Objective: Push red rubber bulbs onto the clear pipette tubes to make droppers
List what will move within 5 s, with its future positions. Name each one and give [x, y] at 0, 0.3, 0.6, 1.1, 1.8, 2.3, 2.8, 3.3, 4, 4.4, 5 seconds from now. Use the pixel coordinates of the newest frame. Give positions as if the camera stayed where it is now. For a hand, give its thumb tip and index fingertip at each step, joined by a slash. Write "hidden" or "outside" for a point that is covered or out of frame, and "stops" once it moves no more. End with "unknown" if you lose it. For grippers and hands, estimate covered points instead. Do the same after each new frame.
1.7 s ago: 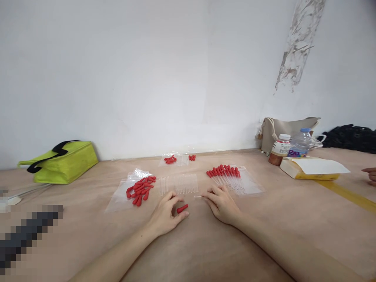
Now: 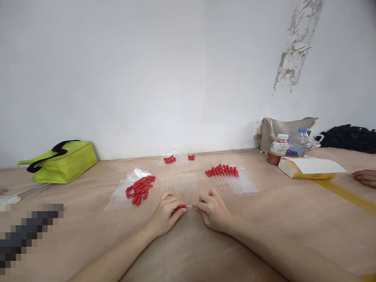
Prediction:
red rubber bulb: [181, 207] [181, 208] [180, 208] [178, 206] [231, 173] hidden hidden hidden hidden hidden hidden
red rubber bulb: hidden hidden hidden hidden hidden hidden hidden [148, 190] [184, 203] [183, 202] [184, 207]
clear pipette tube: hidden hidden hidden hidden hidden hidden hidden hidden [193, 198] [192, 201] [191, 206]
left hand: [185, 209]/[186, 211] [186, 210]/[186, 212] [186, 210]/[186, 211] [185, 210]/[185, 204] [182, 210]/[183, 204] [182, 208]/[183, 204] [148, 188]/[144, 192] [152, 189]/[147, 196] [184, 204]/[187, 205] [185, 204]/[188, 205] [186, 207]/[187, 210]
right hand: [199, 206]/[193, 208] [197, 208]/[192, 209] [196, 207]/[191, 210] [198, 206]/[192, 206] [229, 175]/[229, 175] [211, 179]/[212, 181] [196, 180]/[197, 178] [197, 180]/[198, 180] [201, 201]/[198, 201] [201, 203]/[195, 203] [200, 205]/[194, 206]

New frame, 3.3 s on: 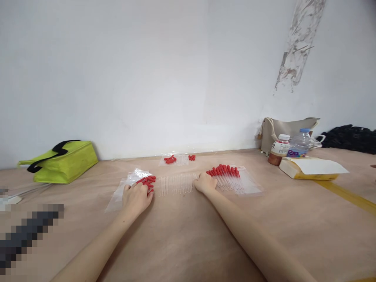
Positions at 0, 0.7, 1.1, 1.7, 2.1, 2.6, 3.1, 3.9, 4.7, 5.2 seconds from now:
red rubber bulb: [149, 190] [185, 204] [184, 203] [186, 208] [184, 210] [183, 205] [211, 169] [208, 173] stops
clear pipette tube: hidden [194, 199] [193, 202] [192, 207] [192, 209] [190, 205] [215, 176] hidden [214, 183] [214, 183]
left hand: [153, 190]/[148, 196] [185, 204]/[189, 206] [187, 205]/[189, 206] [187, 208]/[189, 211] [187, 211]/[189, 212] [185, 206]/[187, 205] [179, 208]/[183, 202] [180, 208]/[183, 203] [148, 197]/[135, 199] unknown
right hand: [198, 180]/[199, 180] [203, 202]/[199, 201] [202, 204]/[196, 203] [201, 206]/[195, 207] [199, 209]/[195, 212] [195, 207]/[195, 210] [215, 174]/[219, 180] [207, 179]/[209, 181] [202, 183]/[201, 182] [211, 189]/[210, 188]

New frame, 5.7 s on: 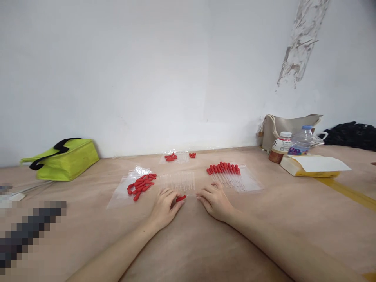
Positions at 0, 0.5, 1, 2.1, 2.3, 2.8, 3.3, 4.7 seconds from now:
red rubber bulb: [180, 198] [183, 198] [185, 202] [181, 204] [200, 178] [208, 168] stops
clear pipette tube: [192, 196] [191, 197] [191, 201] [190, 205] [208, 185] [212, 174] hidden hidden
left hand: [183, 201]/[182, 199] [184, 200]/[186, 199] [185, 203]/[188, 205] [183, 207]/[184, 203] [175, 203]/[177, 199] [175, 203]/[178, 199] [176, 203]/[176, 206] [174, 194]/[177, 191]
right hand: [201, 195]/[197, 197] [199, 198]/[195, 198] [199, 199]/[196, 201] [196, 206]/[199, 208] [210, 186]/[213, 192] [213, 173]/[215, 178] [207, 175]/[210, 179] [205, 190]/[200, 190]

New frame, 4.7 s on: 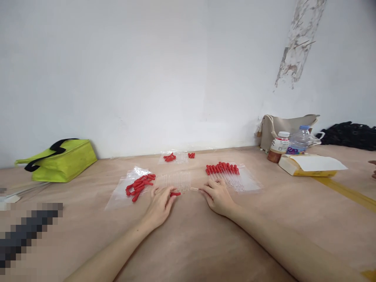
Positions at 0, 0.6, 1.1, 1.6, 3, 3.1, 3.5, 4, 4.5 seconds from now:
red rubber bulb: [175, 193] [180, 197] [184, 205] [181, 206] [222, 170] [220, 169] hidden hidden hidden
clear pipette tube: [195, 189] [189, 196] [189, 203] [189, 205] hidden hidden hidden hidden hidden
left hand: [173, 195]/[176, 192] [183, 199]/[184, 201] [185, 205]/[186, 209] [186, 208]/[186, 209] [177, 203]/[179, 205] [178, 203]/[177, 206] [149, 185]/[149, 181] [140, 188]/[139, 190] [174, 201]/[178, 199]
right hand: [204, 191]/[200, 190] [199, 198]/[192, 197] [199, 200]/[192, 203] [196, 205]/[192, 208] [219, 171]/[223, 176] [216, 172]/[219, 174] [190, 180]/[192, 178] [189, 180]/[191, 178] [192, 177]/[191, 176]

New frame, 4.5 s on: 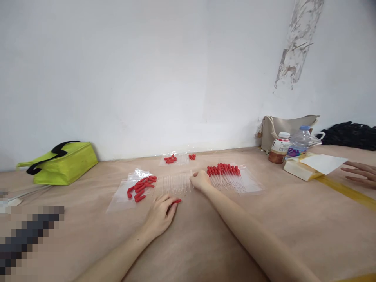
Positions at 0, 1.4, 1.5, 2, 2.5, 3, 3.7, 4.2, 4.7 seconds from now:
red rubber bulb: [177, 201] [186, 207] [186, 206] [184, 209] [182, 207] [182, 207] [205, 171] stops
clear pipette tube: [191, 183] [192, 205] [193, 204] [191, 208] [190, 206] [190, 207] [209, 178] [209, 178] hidden
left hand: [176, 202]/[180, 200] [186, 206]/[189, 210] [186, 206]/[188, 210] [187, 209]/[188, 211] [185, 210]/[184, 211] [185, 210]/[188, 203] [181, 208]/[183, 205] [177, 202]/[177, 200] [147, 193]/[143, 194]
right hand: [193, 179]/[193, 178] [204, 200]/[196, 202] [204, 201]/[197, 203] [199, 206]/[196, 209] [198, 206]/[199, 210] [197, 208]/[199, 210] [209, 176]/[211, 181] [207, 177]/[210, 181] [191, 181]/[193, 178]

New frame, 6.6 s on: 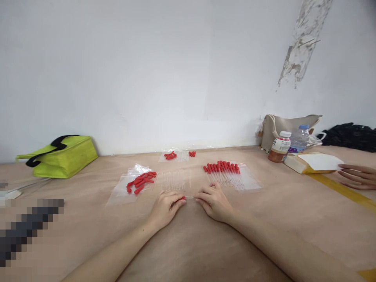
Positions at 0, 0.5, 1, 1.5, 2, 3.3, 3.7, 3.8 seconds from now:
red rubber bulb: [183, 198] [184, 203] [182, 205] [181, 206] [204, 167] [199, 170] [199, 169] [195, 173]
clear pipette tube: [190, 197] [190, 201] [189, 204] [189, 204] [208, 174] hidden [204, 177] [203, 178]
left hand: [185, 200]/[187, 202] [186, 204]/[187, 207] [186, 207]/[186, 209] [187, 206]/[187, 209] [180, 202]/[184, 191] [176, 199]/[178, 197] [155, 185]/[153, 186] [153, 187]/[151, 188]
right hand: [199, 199]/[194, 198] [200, 199]/[193, 201] [197, 204]/[193, 206] [194, 205]/[193, 208] [207, 174]/[206, 177] [204, 179]/[203, 180] [201, 169]/[204, 172] [202, 168]/[205, 175]

